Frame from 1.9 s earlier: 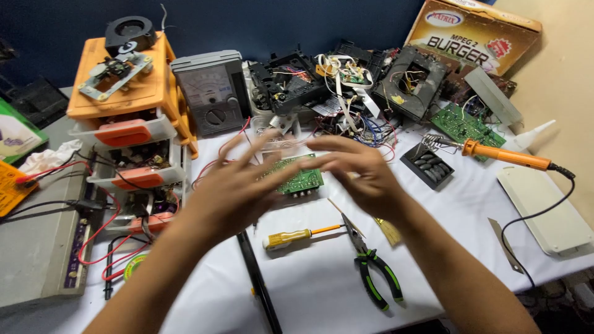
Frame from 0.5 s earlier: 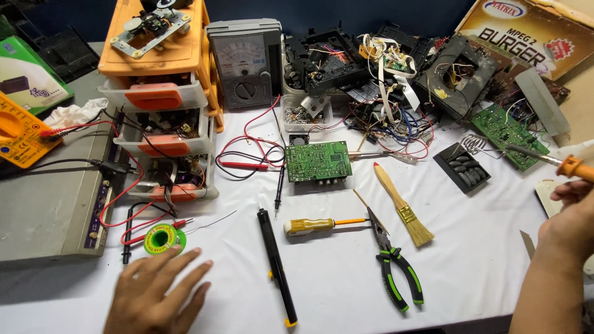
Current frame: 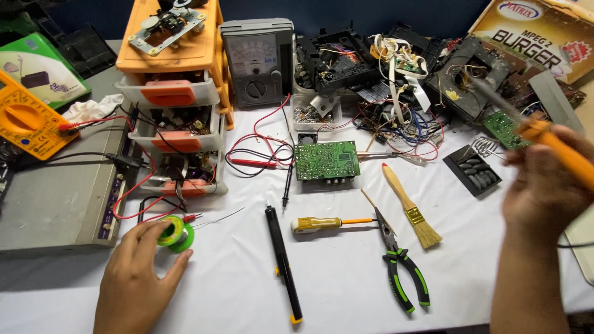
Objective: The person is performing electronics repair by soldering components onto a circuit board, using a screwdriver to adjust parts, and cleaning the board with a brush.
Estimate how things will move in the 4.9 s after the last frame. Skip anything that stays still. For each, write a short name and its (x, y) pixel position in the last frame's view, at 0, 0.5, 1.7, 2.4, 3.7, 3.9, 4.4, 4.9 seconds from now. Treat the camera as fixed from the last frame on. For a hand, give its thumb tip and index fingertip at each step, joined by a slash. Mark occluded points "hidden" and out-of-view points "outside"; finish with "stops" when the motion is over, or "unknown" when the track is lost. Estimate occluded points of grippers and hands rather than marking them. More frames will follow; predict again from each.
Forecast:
orange soldering iron: (548, 139) (455, 128) (473, 109) (420, 126) (406, 141) (405, 141) (390, 147) (378, 155)
green solder wire spool: (175, 234) (170, 241) (200, 171) (261, 139) (257, 132) (257, 141) (258, 158) (256, 165)
left hand: (185, 254)/(166, 223) (182, 248)/(163, 223) (212, 185)/(209, 157) (280, 144)/(264, 126) (275, 135)/(277, 126) (274, 140)/(278, 134) (272, 154)/(275, 148) (268, 163)/(271, 163)
right hand: (540, 146)/(550, 135) (447, 131)/(451, 118) (475, 105)/(468, 104) (410, 130)/(417, 119) (399, 146)/(400, 137) (398, 146)/(399, 137) (386, 153)/(388, 145) (374, 164)/(376, 159)

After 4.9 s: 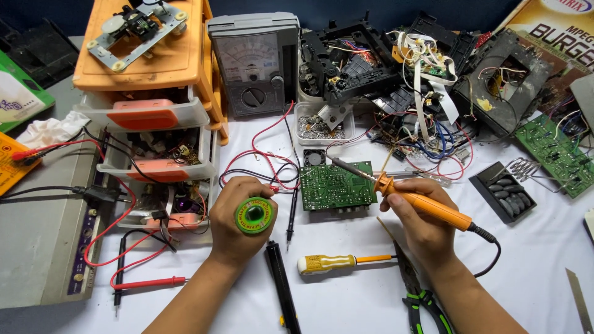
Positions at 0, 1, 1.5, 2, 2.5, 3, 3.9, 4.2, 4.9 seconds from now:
orange soldering iron: (406, 196) (396, 204) (394, 203) stops
right hand: (394, 194)/(396, 187) (388, 202)/(388, 198) (385, 202)/(384, 198) (383, 202)/(384, 198) (383, 203)/(382, 199) stops

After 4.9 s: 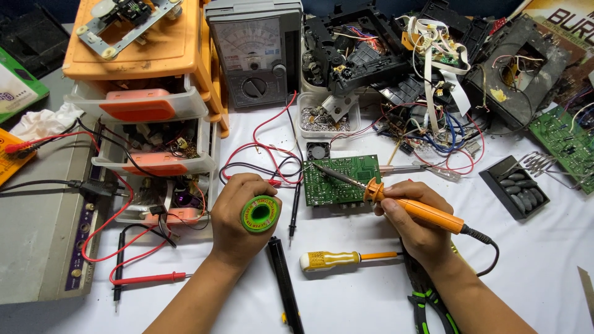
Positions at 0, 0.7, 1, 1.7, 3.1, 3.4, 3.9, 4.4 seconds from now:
orange soldering iron: (397, 201) (396, 201) (396, 201) (397, 202) (393, 203) (393, 202) (435, 181) (563, 141)
green solder wire spool: (260, 213) (259, 214) (259, 215) (258, 214) (258, 215) (258, 216) (258, 207) (246, 184)
left hand: (274, 195)/(274, 196) (273, 195)/(272, 197) (273, 195)/(273, 197) (273, 194)/(272, 197) (272, 196)/(272, 198) (273, 196)/(272, 199) (282, 192)/(273, 183) (280, 179)/(278, 171)
right hand: (385, 200)/(385, 195) (383, 200)/(384, 196) (383, 200)/(383, 195) (385, 199)/(385, 194) (380, 201)/(380, 196) (379, 201)/(380, 197) (428, 177)/(427, 173) (535, 147)/(537, 139)

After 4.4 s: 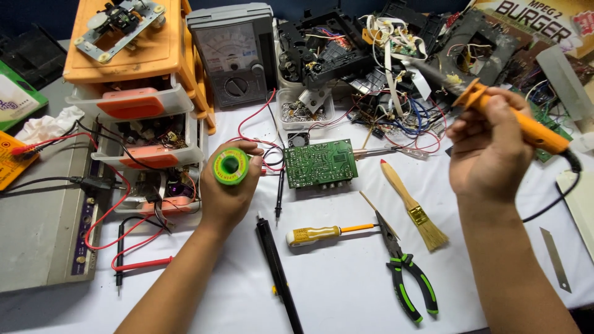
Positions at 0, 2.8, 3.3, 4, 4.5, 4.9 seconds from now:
orange soldering iron: (494, 108) (378, 178) stops
green solder wire spool: (230, 166) (255, 193) stops
left hand: (260, 160)/(258, 154) (268, 179)/(266, 180) stops
right hand: (473, 115)/(475, 109) (369, 175)/(368, 171) stops

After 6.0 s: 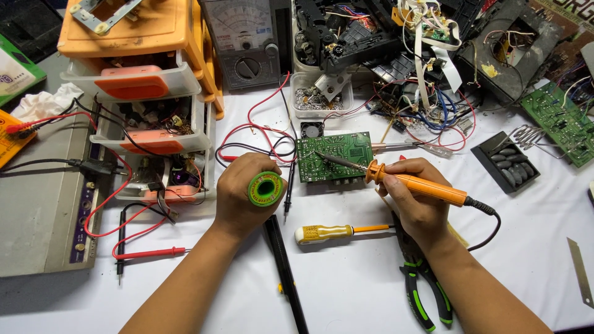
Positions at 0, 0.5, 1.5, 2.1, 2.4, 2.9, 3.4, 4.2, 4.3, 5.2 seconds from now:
orange soldering iron: (399, 180) (398, 180) (399, 180) (399, 180) (398, 181) (514, 154) (556, 154) outside outside (593, 158)
green solder wire spool: (265, 188) (266, 189) (265, 189) (265, 190) (265, 189) (246, 171) (252, 152) (259, 161) (260, 162) (239, 222)
left hand: (281, 176)/(277, 176) (281, 177)/(277, 175) (282, 177)/(277, 175) (278, 172)/(267, 167) (275, 168)/(262, 162) (270, 163)/(250, 151) (275, 156)/(254, 140) (279, 160)/(264, 138) (282, 162)/(268, 138) (243, 229)/(242, 208)
right hand: (389, 176)/(387, 172) (389, 176)/(386, 172) (390, 175)/(389, 173) (406, 163)/(405, 163) (417, 158)/(415, 159) (519, 142)/(513, 147) unknown

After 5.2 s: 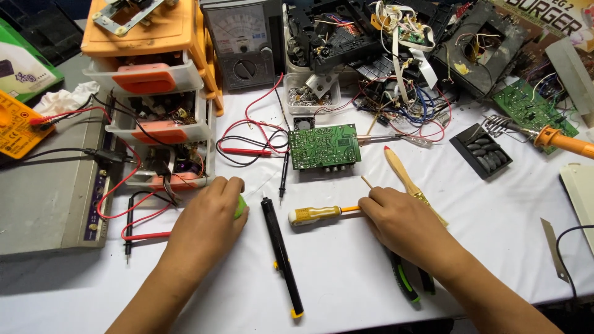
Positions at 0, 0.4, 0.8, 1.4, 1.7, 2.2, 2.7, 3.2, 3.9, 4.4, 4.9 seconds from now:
yellow-handled screwdriver: (334, 212) (398, 114) (390, 73) (358, 113) (354, 127) (343, 140) (336, 144) stops
left hand: (240, 213)/(239, 193) (255, 209)/(247, 183) (288, 174)/(287, 123) (296, 177)/(289, 132) stops
right hand: (372, 212)/(371, 212) (377, 160)/(378, 153) (335, 94)/(341, 88) (319, 114)/(323, 109) (313, 126)/(319, 121) (311, 135)/(312, 131) (308, 136)/(309, 135) stops

